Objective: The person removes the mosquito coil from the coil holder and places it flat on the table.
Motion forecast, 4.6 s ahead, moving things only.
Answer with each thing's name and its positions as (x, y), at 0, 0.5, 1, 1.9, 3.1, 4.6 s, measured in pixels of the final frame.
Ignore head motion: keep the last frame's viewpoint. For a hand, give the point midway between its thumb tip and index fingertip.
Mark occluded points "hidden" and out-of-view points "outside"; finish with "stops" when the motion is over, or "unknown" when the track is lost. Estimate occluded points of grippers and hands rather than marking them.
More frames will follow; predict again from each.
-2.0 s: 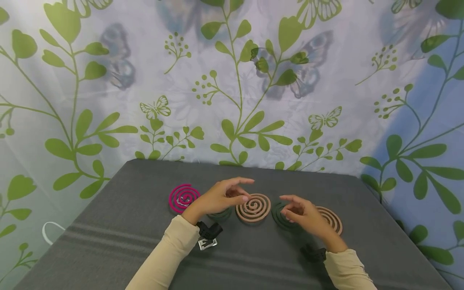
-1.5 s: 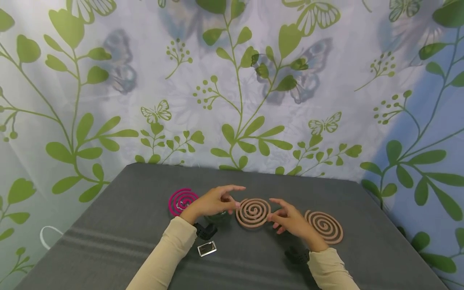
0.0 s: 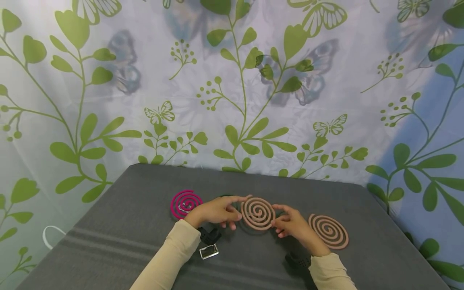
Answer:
tan spiral mosquito coil: (258, 213) (258, 207) (259, 205) (252, 223) (245, 248) (245, 253)
left hand: (248, 208) (247, 202) (248, 200) (239, 219) (234, 244) (230, 247)
right hand: (275, 215) (277, 208) (280, 205) (273, 221) (264, 245) (264, 249)

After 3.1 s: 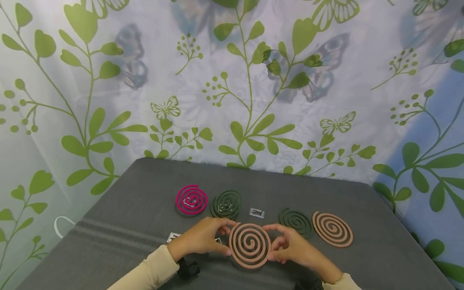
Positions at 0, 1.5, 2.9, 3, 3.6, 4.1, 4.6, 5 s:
left hand: (239, 240) (234, 243) (221, 207) (221, 206) (217, 203) (216, 205) (216, 204) (214, 202)
right hand: (268, 242) (268, 246) (257, 220) (256, 218) (247, 206) (241, 200) stops

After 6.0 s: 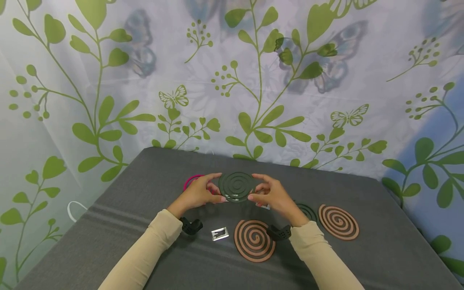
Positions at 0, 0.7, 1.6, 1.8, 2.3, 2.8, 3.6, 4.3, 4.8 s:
dark green spiral mosquito coil: (237, 186) (246, 189) (262, 204) (265, 209) (277, 221) (285, 229) (296, 241) (304, 249) (305, 251)
left hand: (226, 187) (235, 189) (250, 204) (254, 207) (262, 217) (269, 224) (281, 236) (286, 244) (286, 246)
right hand: (254, 186) (266, 190) (280, 207) (283, 210) (289, 220) (298, 227) (310, 238) (317, 245) (316, 248)

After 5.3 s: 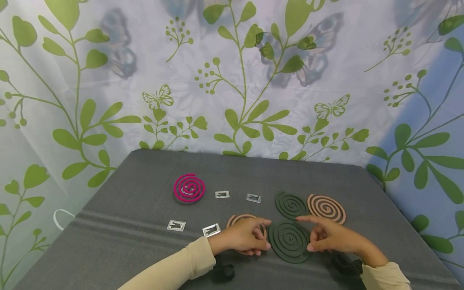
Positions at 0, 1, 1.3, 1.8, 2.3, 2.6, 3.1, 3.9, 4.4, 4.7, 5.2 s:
left hand: (275, 236) (255, 218) (246, 208) (227, 190) (208, 175) (196, 171) (183, 170) (180, 180) (180, 184) stops
right hand: (305, 232) (287, 215) (278, 209) (266, 203) (254, 198) (247, 198) (235, 197) (218, 194) (210, 192) (208, 189) (204, 188)

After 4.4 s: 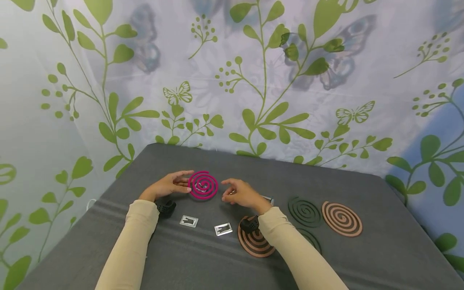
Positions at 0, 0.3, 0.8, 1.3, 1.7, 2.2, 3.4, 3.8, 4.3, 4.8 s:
magenta spiral mosquito coil: (202, 185) (202, 183) (202, 184) (201, 190) (208, 182) (216, 174) (252, 196) (264, 204) (284, 215) (306, 230)
left hand: (195, 181) (196, 183) (194, 184) (194, 185) (201, 179) (210, 174) (243, 192) (255, 200) (274, 211) (296, 225)
right hand: (225, 192) (222, 188) (219, 186) (218, 188) (225, 182) (235, 178) (269, 198) (282, 206) (300, 217) (321, 230)

